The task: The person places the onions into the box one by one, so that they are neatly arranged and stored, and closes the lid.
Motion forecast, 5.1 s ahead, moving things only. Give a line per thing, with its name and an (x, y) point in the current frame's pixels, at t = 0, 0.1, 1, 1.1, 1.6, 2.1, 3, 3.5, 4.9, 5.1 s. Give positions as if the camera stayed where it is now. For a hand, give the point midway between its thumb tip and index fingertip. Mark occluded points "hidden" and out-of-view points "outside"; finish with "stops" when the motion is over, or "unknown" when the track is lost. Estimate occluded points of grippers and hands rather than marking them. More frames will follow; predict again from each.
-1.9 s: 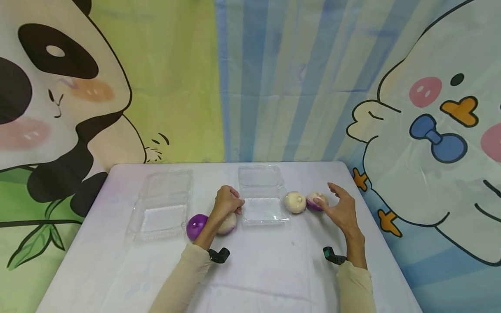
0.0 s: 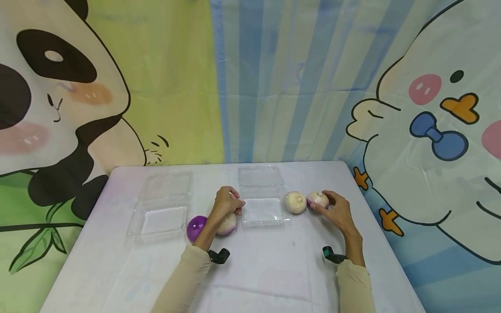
white and purple onion: (317, 202) (317, 202) (319, 201) (318, 201) (319, 199) (317, 197) (310, 195) (302, 196) (286, 196) (284, 197)
right hand: (317, 199) (317, 199) (318, 199) (318, 199) (318, 197) (316, 196) (307, 193) (300, 194) (285, 196) (282, 196)

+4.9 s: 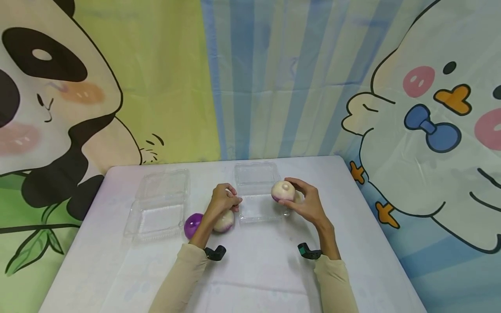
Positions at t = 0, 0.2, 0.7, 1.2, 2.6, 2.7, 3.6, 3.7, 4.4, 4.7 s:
white and purple onion: (283, 192) (280, 193) (275, 195) (269, 197) (259, 200) (259, 200) (251, 204) stops
right hand: (281, 192) (278, 192) (272, 195) (266, 197) (255, 199) (255, 200) (246, 204) stops

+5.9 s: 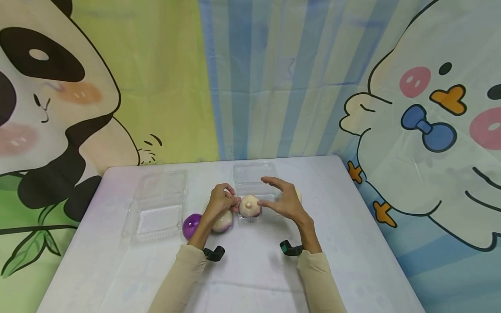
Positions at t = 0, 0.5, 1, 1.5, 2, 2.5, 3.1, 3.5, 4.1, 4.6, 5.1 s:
right hand: (258, 192) (270, 191) (280, 190) (284, 189) (289, 190) (291, 193) stops

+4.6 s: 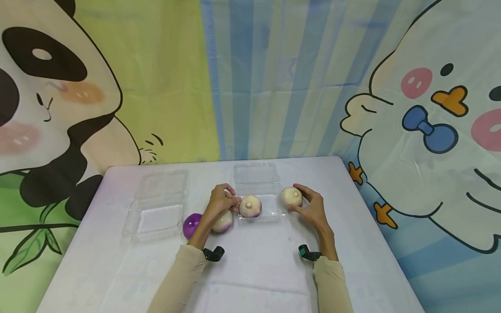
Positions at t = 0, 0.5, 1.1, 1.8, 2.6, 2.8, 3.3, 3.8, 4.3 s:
cream white onion: (292, 198) (293, 197) (296, 196) (294, 192) (280, 193) (278, 194) (274, 198) (271, 200) (271, 201)
right hand: (289, 196) (291, 196) (293, 194) (291, 191) (277, 192) (275, 193) (270, 197) stops

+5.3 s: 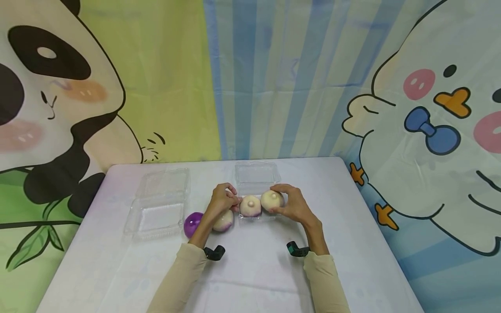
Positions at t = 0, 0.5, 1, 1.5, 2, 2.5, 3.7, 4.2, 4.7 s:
left hand: (237, 199) (237, 200) (236, 199) (236, 199) (236, 199) (236, 199) (235, 197) (230, 190) (229, 166)
right hand: (268, 201) (268, 204) (267, 203) (266, 202) (266, 194) (283, 172) (284, 167) (288, 167) (290, 174)

